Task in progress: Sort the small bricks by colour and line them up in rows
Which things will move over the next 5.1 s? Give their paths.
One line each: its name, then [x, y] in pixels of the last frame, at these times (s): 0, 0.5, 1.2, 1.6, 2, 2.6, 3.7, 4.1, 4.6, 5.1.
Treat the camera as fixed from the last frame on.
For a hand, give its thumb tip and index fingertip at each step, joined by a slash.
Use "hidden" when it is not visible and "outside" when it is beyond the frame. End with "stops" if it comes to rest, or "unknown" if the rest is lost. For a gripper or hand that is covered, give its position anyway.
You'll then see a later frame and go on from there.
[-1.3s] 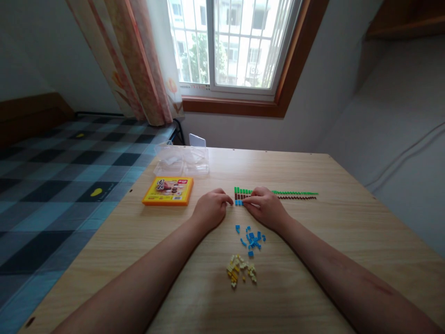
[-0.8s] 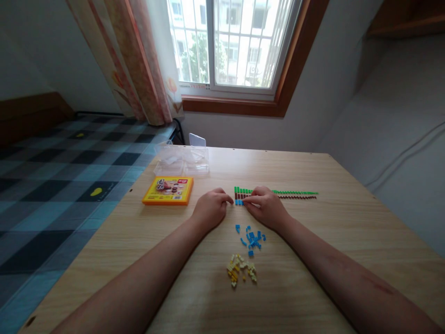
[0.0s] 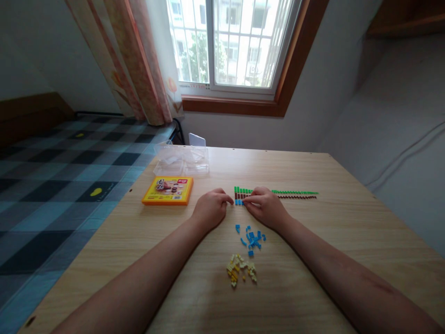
small blue brick: hidden hidden hidden hidden hidden [254, 231] [255, 222] stops
left hand: [225, 201]/[234, 205] [225, 201]/[234, 205] [235, 207]/[228, 214] [240, 222]/[226, 222] [239, 218]/[227, 221] [237, 223]/[225, 221] [231, 218]/[229, 218] [230, 217]/[231, 217] [235, 219]/[235, 221] [233, 222]/[235, 222]
right hand: [246, 202]/[242, 204] [246, 202]/[243, 204] [248, 207]/[245, 210] [249, 211]/[256, 217] [253, 206]/[258, 213] [255, 233]/[252, 235] [256, 222]/[253, 224] [254, 218]/[251, 218] [260, 230]/[256, 231] [261, 231]/[256, 232]

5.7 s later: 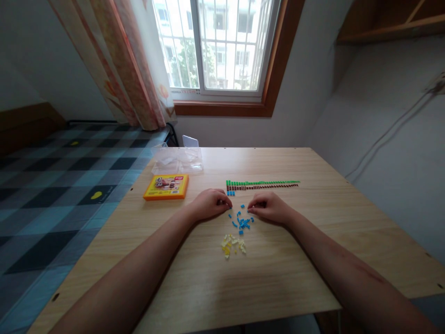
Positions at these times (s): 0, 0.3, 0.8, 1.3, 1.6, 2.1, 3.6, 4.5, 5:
small blue brick: [250, 210] [250, 205] [247, 207] [246, 206] [246, 206] [246, 206] [246, 206] [246, 206] [242, 198]
left hand: [228, 207]/[232, 209] [228, 205]/[232, 208] [229, 205]/[236, 206] [229, 205]/[237, 206] [231, 211]/[242, 215] [230, 216]/[243, 225] [222, 205]/[226, 209] [226, 204]/[238, 205] [222, 196]/[230, 199]
right hand: [249, 211]/[248, 212] [251, 206]/[250, 208] [249, 209]/[246, 209] [248, 208]/[243, 208] [253, 219]/[246, 222] [252, 220]/[246, 224] [256, 214]/[256, 216] [251, 207]/[246, 207] [249, 202]/[241, 197]

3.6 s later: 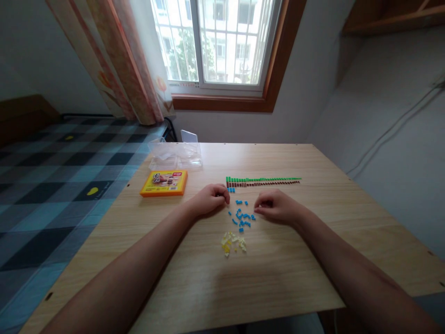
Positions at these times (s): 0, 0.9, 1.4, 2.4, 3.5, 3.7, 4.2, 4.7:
small blue brick: [246, 203] [246, 202] [242, 195] [234, 191] stops
left hand: [222, 202]/[226, 205] [226, 201]/[238, 202] [222, 192]/[230, 196] [217, 186]/[223, 188] stops
right hand: [256, 212]/[256, 213] [251, 204]/[246, 204] [250, 198]/[242, 194] [242, 194]/[236, 192] [241, 193]/[235, 192] [241, 193]/[235, 191] [241, 193]/[235, 191] [245, 203]/[240, 202]

